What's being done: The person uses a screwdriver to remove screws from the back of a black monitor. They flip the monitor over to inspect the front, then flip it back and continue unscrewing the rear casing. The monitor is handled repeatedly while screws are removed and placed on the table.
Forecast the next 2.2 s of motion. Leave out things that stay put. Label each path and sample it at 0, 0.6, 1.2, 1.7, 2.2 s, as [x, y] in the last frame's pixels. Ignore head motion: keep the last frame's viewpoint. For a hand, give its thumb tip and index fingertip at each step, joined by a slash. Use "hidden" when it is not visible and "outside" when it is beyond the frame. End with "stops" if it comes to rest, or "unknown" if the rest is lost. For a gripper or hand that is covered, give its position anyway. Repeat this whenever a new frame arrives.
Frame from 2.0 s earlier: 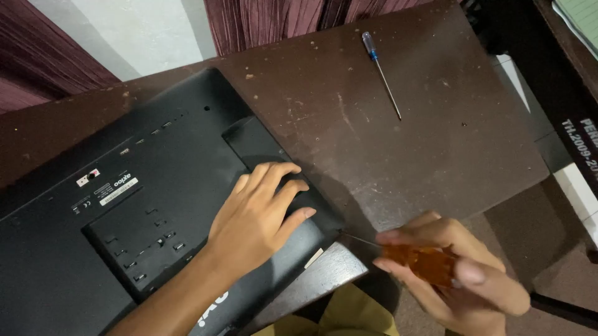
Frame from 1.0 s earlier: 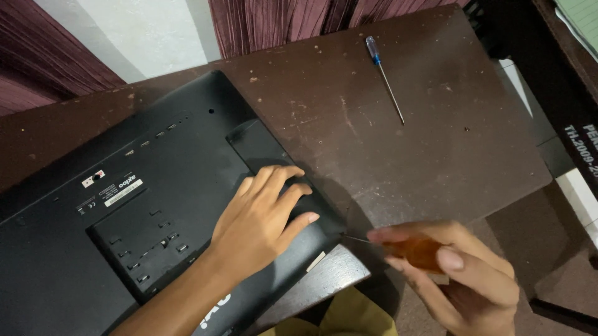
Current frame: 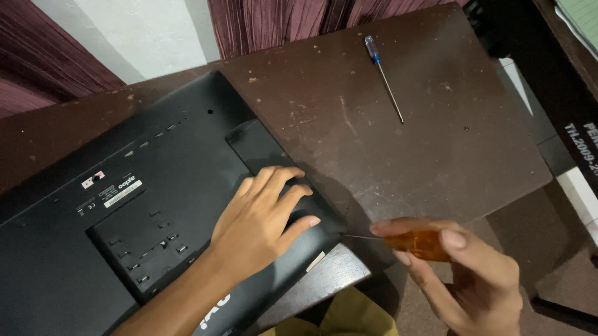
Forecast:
orange-handled screwdriver: [400, 242] [405, 246] [405, 241] [398, 235] [414, 237]
right hand: [403, 262]/[444, 224] [403, 257]/[471, 226] [391, 250]/[477, 218] [391, 248]/[404, 225] [397, 240]/[471, 215]

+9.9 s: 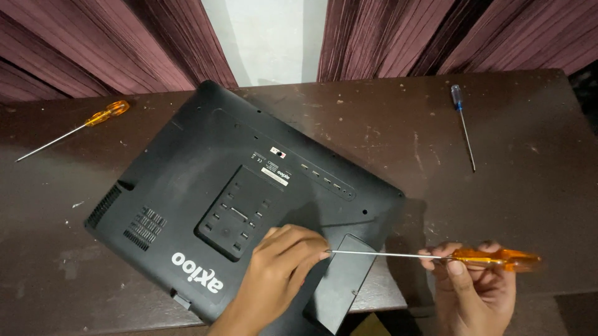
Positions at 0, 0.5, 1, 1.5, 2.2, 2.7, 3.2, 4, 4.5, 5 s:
orange-handled screwdriver: [446, 258] [438, 255] [457, 261] [489, 288] [459, 294] [451, 292] [446, 297] [417, 299] [418, 298] [393, 305]
small dark screw: [330, 251] [331, 251] [339, 262] [368, 281] [357, 281] [356, 280] [356, 281] hidden hidden hidden
left hand: [324, 251]/[327, 252] [327, 249]/[328, 250] [332, 256]/[327, 237] [330, 254]/[324, 227] [330, 254]/[324, 228] [329, 255]/[324, 229] [329, 256]/[323, 230] [335, 262]/[326, 233] [290, 318]/[294, 323] outside/[289, 323]
right hand: [453, 265]/[476, 250] [446, 256]/[461, 245] [472, 267]/[492, 250] [486, 298]/[523, 274] [433, 309]/[474, 273] [427, 309]/[449, 271] [423, 318]/[439, 279] [403, 328]/[460, 290] [459, 290]/[408, 267] [400, 325]/[403, 290]

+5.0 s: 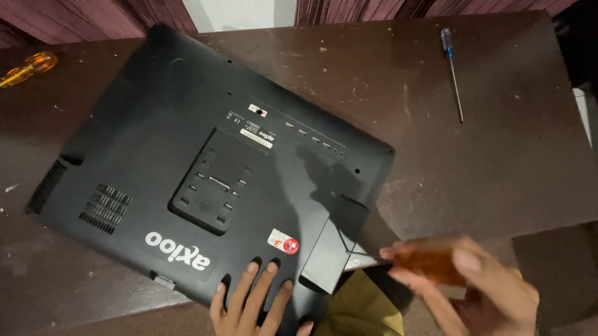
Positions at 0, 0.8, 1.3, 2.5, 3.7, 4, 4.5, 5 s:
orange-handled screwdriver: [409, 260] [415, 285] [415, 288] [420, 281] [421, 284] [414, 282] [416, 291] [415, 282]
left hand: [311, 320]/[290, 287] [310, 333]/[292, 294] [311, 331]/[292, 293] [308, 332]/[293, 294] [307, 332]/[292, 294] [308, 332]/[292, 293] [309, 332]/[294, 294] [310, 326]/[293, 289]
right hand: [417, 279]/[420, 244] [412, 298]/[473, 259] [409, 305]/[454, 274] [398, 290]/[470, 283] [421, 302]/[462, 276] [397, 295]/[447, 275] [392, 300]/[446, 275] [400, 296]/[447, 271]

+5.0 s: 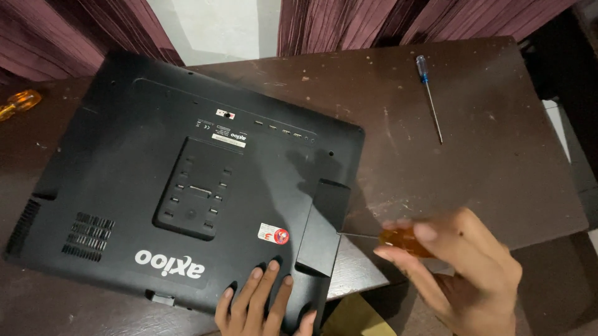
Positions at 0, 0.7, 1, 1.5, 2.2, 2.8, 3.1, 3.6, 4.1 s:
black Axioo monitor: [193, 188] [191, 188] [193, 190] [193, 190] [191, 191] [192, 206] [191, 217] [190, 223] [197, 218]
orange-handled screwdriver: [392, 238] [392, 230] [387, 240] [390, 238] [384, 235] [393, 247] [399, 245] [405, 258] [418, 270]
left hand: [312, 312]/[290, 282] [310, 313]/[289, 283] [311, 314]/[290, 284] [311, 314]/[290, 283] [309, 318]/[290, 286] [312, 328]/[291, 294] outside/[294, 303] outside/[292, 308] outside/[295, 302]
right hand: [385, 257]/[416, 219] [402, 247]/[418, 209] [381, 251]/[412, 224] [378, 255]/[417, 216] [394, 249]/[410, 215] [379, 259]/[420, 223] [388, 256]/[416, 208] [392, 264]/[424, 216] [405, 271]/[447, 244]

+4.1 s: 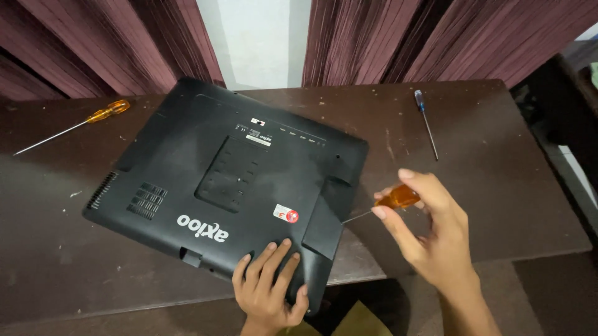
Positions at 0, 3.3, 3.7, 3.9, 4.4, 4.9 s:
orange-handled screwdriver: [385, 203] [590, 207] [529, 200] [467, 198] [399, 214] [396, 218]
right hand: [379, 211]/[400, 175] outside [559, 212]/[580, 217] [493, 211]/[507, 202] [423, 217]/[425, 205] [420, 222]/[424, 210]

